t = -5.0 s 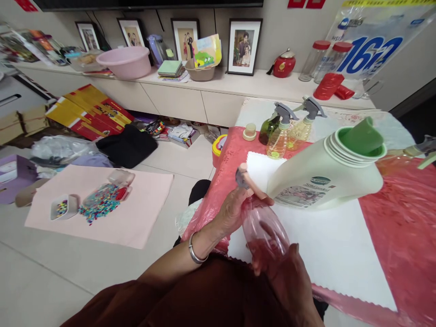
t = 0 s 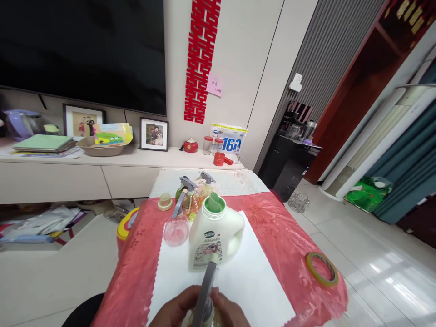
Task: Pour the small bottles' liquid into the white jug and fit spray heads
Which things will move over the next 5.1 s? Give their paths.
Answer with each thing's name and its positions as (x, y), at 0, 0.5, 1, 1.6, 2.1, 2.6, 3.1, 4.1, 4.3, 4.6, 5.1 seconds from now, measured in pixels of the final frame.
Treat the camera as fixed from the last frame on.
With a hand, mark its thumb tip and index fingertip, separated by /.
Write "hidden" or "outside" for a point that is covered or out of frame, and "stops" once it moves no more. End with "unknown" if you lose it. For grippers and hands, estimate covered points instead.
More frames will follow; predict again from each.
clear yellow bottle: hidden (194, 311) (228, 305) (266, 225) (245, 200) (238, 196) (237, 195) (235, 188) stops
grey spray head with pale green trigger: hidden (193, 283) (177, 277) (160, 272) (154, 270) stops

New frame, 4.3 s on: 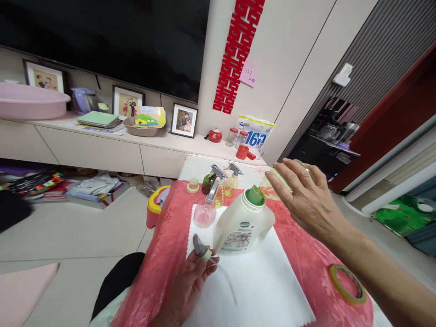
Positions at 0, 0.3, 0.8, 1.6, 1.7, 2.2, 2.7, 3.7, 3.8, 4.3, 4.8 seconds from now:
clear yellow bottle: (278, 183) (278, 181) (278, 183) (255, 292) (252, 293) (238, 297) (233, 300) (228, 303) (229, 303) (229, 304) (226, 300)
grey spray head with pale green trigger: (201, 247) (201, 247) (201, 248) (171, 236) (173, 237) (200, 252) (201, 251) (206, 250) (206, 250) (207, 253) (204, 253)
left hand: (207, 258)/(208, 249) (206, 258)/(208, 249) (207, 258)/(208, 249) (181, 245)/(180, 234) (184, 248)/(182, 235) (211, 270)/(211, 253) (209, 270)/(210, 252) (212, 272)/(215, 259) (211, 271)/(214, 258) (213, 274)/(217, 260) (212, 270)/(215, 261)
right hand: (285, 184)/(271, 175) (284, 184)/(271, 176) (288, 189)/(275, 176) (252, 305)/(254, 264) (248, 306)/(252, 264) (231, 308)/(240, 263) (228, 312)/(236, 268) (226, 316)/(234, 271) (226, 316)/(234, 271) (229, 314)/(235, 272) (223, 313)/(234, 270)

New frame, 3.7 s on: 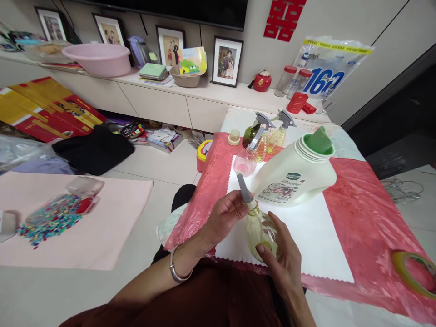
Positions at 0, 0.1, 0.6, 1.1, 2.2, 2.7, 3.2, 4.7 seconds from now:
grey spray head with pale green trigger: (245, 190) (245, 190) (246, 193) (243, 192) (247, 189) (245, 189) (246, 187) (249, 198)
right hand: (259, 242)/(270, 215) (259, 242)/(270, 215) (262, 242)/(271, 216) (256, 239)/(270, 214) (269, 239)/(261, 215) (268, 237)/(260, 216) (257, 239)/(263, 215) (270, 234)/(256, 217)

